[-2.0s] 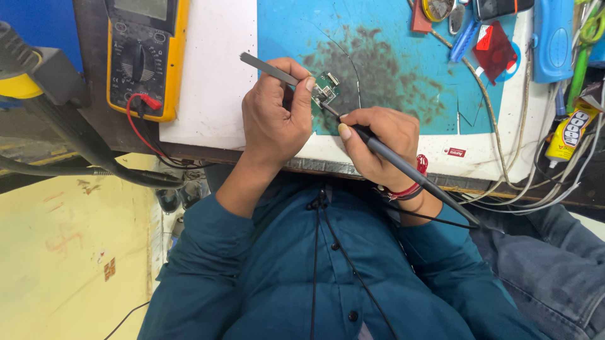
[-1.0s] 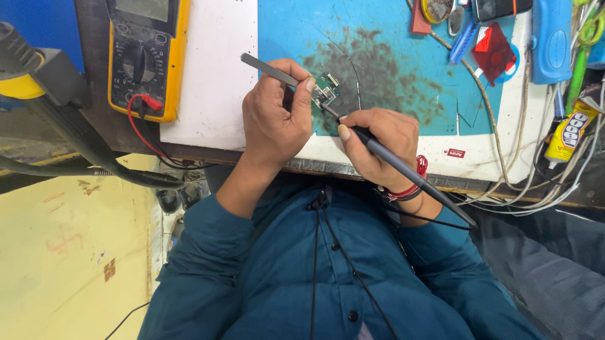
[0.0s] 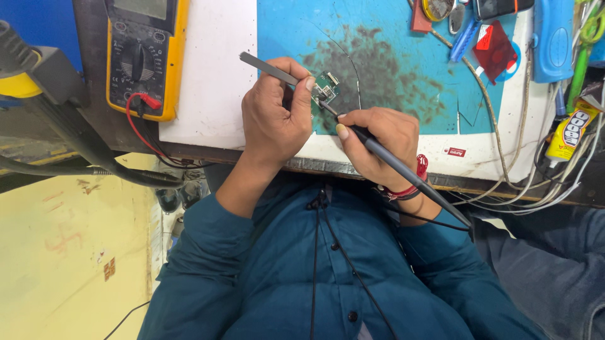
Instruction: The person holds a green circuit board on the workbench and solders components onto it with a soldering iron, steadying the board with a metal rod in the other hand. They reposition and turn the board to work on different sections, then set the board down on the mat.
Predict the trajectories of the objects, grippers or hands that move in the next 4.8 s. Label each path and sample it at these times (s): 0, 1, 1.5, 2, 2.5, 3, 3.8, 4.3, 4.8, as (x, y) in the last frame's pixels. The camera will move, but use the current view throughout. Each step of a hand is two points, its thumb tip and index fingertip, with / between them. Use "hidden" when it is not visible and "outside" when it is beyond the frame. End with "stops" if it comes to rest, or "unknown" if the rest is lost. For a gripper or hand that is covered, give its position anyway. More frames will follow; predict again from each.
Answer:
green circuit board: (322, 91) (322, 90) (325, 90) (326, 89) (326, 82) (328, 77) (332, 69) (335, 66) (336, 60)
flat metal tweezers (rod): (275, 72) (274, 71) (278, 71) (279, 70) (279, 63) (279, 58) (283, 49) (287, 45) (287, 39)
grey soldering iron: (384, 154) (383, 153) (386, 154) (388, 153) (389, 147) (391, 143) (394, 134) (400, 131) (399, 127)
left hand: (309, 78)/(302, 74) (309, 76)/(302, 72) (312, 77)/(305, 73) (315, 76)/(306, 72) (314, 69)/(307, 64) (316, 63)/(308, 59) (319, 54)/(312, 50) (323, 51)/(316, 46) (324, 46)/(317, 41)
right hand: (341, 128)/(346, 121) (342, 127)/(345, 120) (345, 127)/(348, 121) (346, 127)/(350, 121) (347, 121)/(352, 114) (350, 116)/(353, 109) (354, 108)/(358, 101) (358, 105)/(361, 98) (359, 101)/(362, 93)

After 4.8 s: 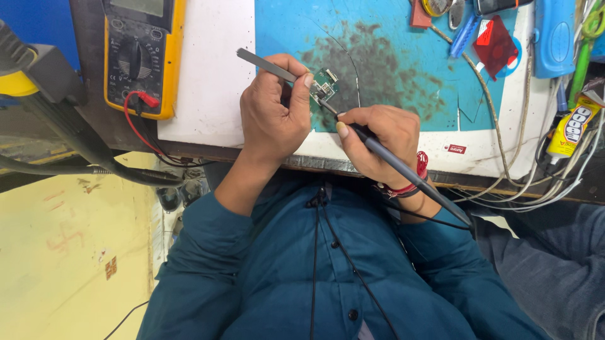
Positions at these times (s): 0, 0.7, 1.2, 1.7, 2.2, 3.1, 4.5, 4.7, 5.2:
green circuit board: (320, 88) (321, 80) (323, 77) (328, 70) (354, 78) (358, 82) (359, 91) stops
flat metal tweezers (rod): (272, 68) (273, 60) (275, 56) (280, 50) (305, 56) (315, 59) (316, 68) stops
grey soldering iron: (383, 152) (381, 145) (382, 141) (388, 136) (432, 132) (426, 139) (427, 148) stops
left hand: (308, 74)/(301, 70) (310, 66)/(301, 62) (312, 63)/(305, 58) (314, 55)/(307, 51) (336, 62)/(330, 57) (345, 68)/(339, 62) (347, 77)/(341, 71) unknown
right hand: (344, 126)/(346, 119) (342, 120)/(344, 112) (342, 116)/(344, 106) (350, 111)/(353, 100) (381, 104)/(394, 95) (378, 114)/(387, 109) (379, 121)/(390, 118) stops

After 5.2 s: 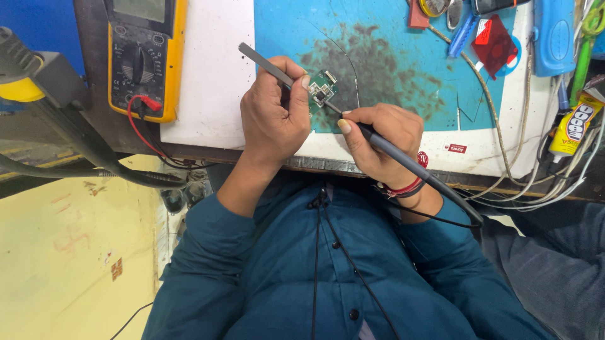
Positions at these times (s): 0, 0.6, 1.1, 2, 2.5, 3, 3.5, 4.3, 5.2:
green circuit board: (319, 91) (319, 92) (319, 93) (319, 91) (320, 93) (321, 95) (321, 95) (299, 127) (326, 112)
flat metal tweezers (rod): (272, 68) (273, 69) (273, 70) (273, 68) (273, 71) (274, 72) (274, 72) (219, 91) (262, 155)
grey soldering iron: (389, 148) (389, 149) (390, 150) (391, 150) (392, 152) (393, 154) (393, 153) (337, 156) (380, 154)
left hand: (305, 77)/(297, 71) (305, 79)/(299, 73) (306, 79)/(299, 74) (305, 78)/(298, 72) (306, 80)/(299, 75) (306, 81)/(299, 75) (306, 82)/(299, 76) (260, 90)/(246, 85) (294, 138)/(285, 128)
right hand: (341, 121)/(350, 119) (342, 122)/(351, 120) (343, 122)/(352, 121) (345, 120)/(353, 120) (346, 123)/(354, 123) (347, 124)/(354, 124) (348, 125)/(355, 125) (336, 142)/(320, 105) (350, 125)/(381, 94)

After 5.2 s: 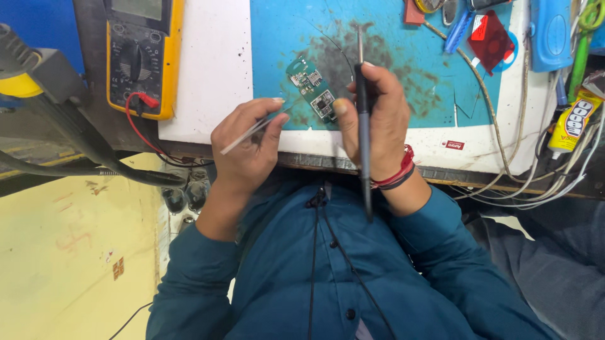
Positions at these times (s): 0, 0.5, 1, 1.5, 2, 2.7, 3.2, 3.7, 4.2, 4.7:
flat metal tweezers (rod): (253, 129) (259, 78) (275, 80) (272, 76) (270, 73) stops
grey soldering iron: (364, 127) (394, 141) stops
left hand: (284, 113)/(275, 103) (297, 75)/(290, 67) (308, 80)/(300, 77) (306, 76)/(298, 74) stops
right hand: (336, 99)/(364, 69) (355, 108)/(358, 110) (352, 109)/(357, 113) stops

